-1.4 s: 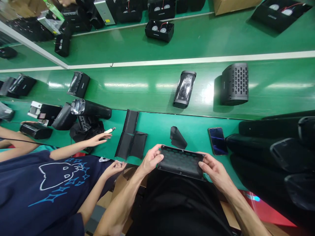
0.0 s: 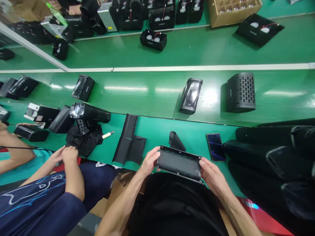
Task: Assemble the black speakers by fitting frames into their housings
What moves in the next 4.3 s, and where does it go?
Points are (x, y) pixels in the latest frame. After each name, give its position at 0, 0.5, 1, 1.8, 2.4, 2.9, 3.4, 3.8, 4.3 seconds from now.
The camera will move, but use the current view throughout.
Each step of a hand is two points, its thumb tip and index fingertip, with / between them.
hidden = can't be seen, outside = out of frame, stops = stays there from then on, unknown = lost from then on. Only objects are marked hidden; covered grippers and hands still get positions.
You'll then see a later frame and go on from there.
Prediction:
black perforated grille frame: (179, 163) (171, 151) (151, 147) (158, 147) (162, 162) (169, 169) (181, 168) (185, 180) (184, 174)
black speaker housing: (191, 96) (191, 96) (188, 94) (179, 125) (162, 183) (169, 180) (179, 176) (182, 191) (188, 183)
left hand: (159, 152)/(165, 149) (164, 160)/(171, 147) (137, 147)/(154, 134) (153, 143)/(166, 133) (161, 163)/(173, 145) (165, 162)/(178, 148) (161, 153)/(167, 142) (165, 167)/(164, 140) (164, 163)/(174, 152)
right hand: (199, 160)/(196, 163) (191, 149)/(188, 153) (189, 97)/(195, 95) unknown

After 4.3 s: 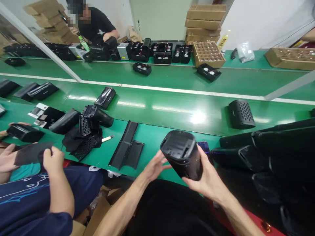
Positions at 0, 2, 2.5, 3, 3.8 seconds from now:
black perforated grille frame: (179, 168) (179, 177) (179, 175) (179, 175) (179, 178)
black speaker housing: (183, 154) (179, 185) (178, 182) (178, 181) (186, 168)
right hand: (183, 176)/(192, 145) (191, 171)/(191, 175) (191, 170)/(190, 174) (191, 171)/(190, 174) (198, 186)/(197, 173)

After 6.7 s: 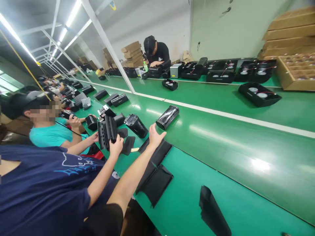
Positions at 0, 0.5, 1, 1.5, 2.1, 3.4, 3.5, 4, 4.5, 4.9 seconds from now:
black speaker housing: (167, 117) (173, 116) (204, 143) (209, 189) (220, 209) (226, 209) stops
black perforated grille frame: (157, 185) (157, 185) (157, 185) (157, 185) (157, 185) (182, 222) outside outside outside outside
black mesh liner: (157, 185) (157, 185) (157, 185) (157, 185) (157, 185) (182, 222) outside outside outside outside
black fabric piece: (213, 212) (212, 209) outside outside stops
left hand: (167, 133)/(157, 124) (170, 124)/(161, 118) (192, 157)/(182, 140) (195, 204)/(186, 176) (198, 230)/(189, 196) (163, 205)/(167, 197) (177, 216)/(179, 210) outside outside outside

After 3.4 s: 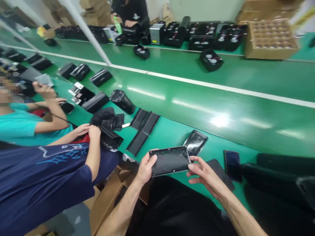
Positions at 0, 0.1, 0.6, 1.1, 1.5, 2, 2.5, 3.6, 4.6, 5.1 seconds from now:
black perforated grille frame: (170, 161) (180, 167) (202, 185) (197, 188) (195, 191) (196, 189) (198, 189) (196, 180) (191, 171) (200, 178)
black mesh liner: (170, 161) (180, 167) (202, 185) (197, 189) (195, 191) (195, 190) (198, 189) (196, 180) (236, 184) (203, 179)
left hand: (156, 155)/(158, 152) (167, 157)/(167, 156) (189, 166)/(187, 164) (189, 171)/(186, 164) (189, 175)/(189, 176) (191, 174)/(190, 175) (180, 161)/(185, 163) (177, 159)/(188, 162) (180, 156)/(186, 156) (186, 158)/(192, 161)
right hand: (187, 163)/(189, 160) (202, 170)/(199, 163) (226, 188)/(222, 194) (218, 187)/(215, 194) (215, 187)/(212, 194) (216, 187)/(213, 194) (219, 186)/(212, 183) (214, 179)/(216, 180) (234, 181)/(235, 191) (228, 179)/(228, 179)

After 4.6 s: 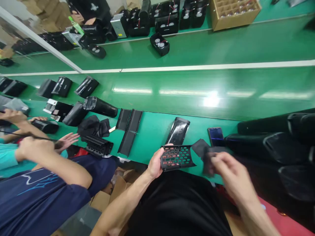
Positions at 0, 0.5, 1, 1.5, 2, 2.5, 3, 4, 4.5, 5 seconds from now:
black perforated grille frame: (176, 158) (184, 162) (184, 165) (186, 167) (185, 167) (185, 166) (184, 168) (183, 166) (183, 164) (184, 163)
black mesh liner: (213, 159) (187, 162) (184, 165) (186, 167) (185, 167) (185, 166) (184, 168) (183, 166) (183, 164) (184, 163)
left hand: (164, 147)/(171, 145) (168, 148)/(176, 149) (171, 152)/(172, 151) (171, 152)/(173, 151) (170, 152)/(171, 150) (169, 159)/(171, 149) (166, 161)/(171, 148) (168, 158)/(171, 147) (167, 158)/(170, 147) (166, 156)/(170, 147)
right hand: (210, 157)/(214, 166) (208, 157)/(210, 156) (201, 164)/(201, 167) (204, 162)/(208, 172) (203, 164)/(209, 173) (203, 166)/(208, 173) (204, 168)/(207, 170) (202, 165)/(205, 170) (201, 163)/(204, 170) (202, 160)/(202, 165)

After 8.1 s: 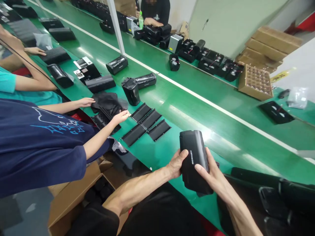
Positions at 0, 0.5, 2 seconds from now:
black speaker housing: (196, 161) (201, 175) (192, 171)
black perforated grille frame: (184, 164) (187, 181) (184, 178)
left hand: (186, 152)/(191, 150) (179, 157)/(177, 142) (185, 179)/(187, 165)
right hand: (195, 168)/(207, 151) (205, 194)/(213, 179) (210, 168)/(201, 160)

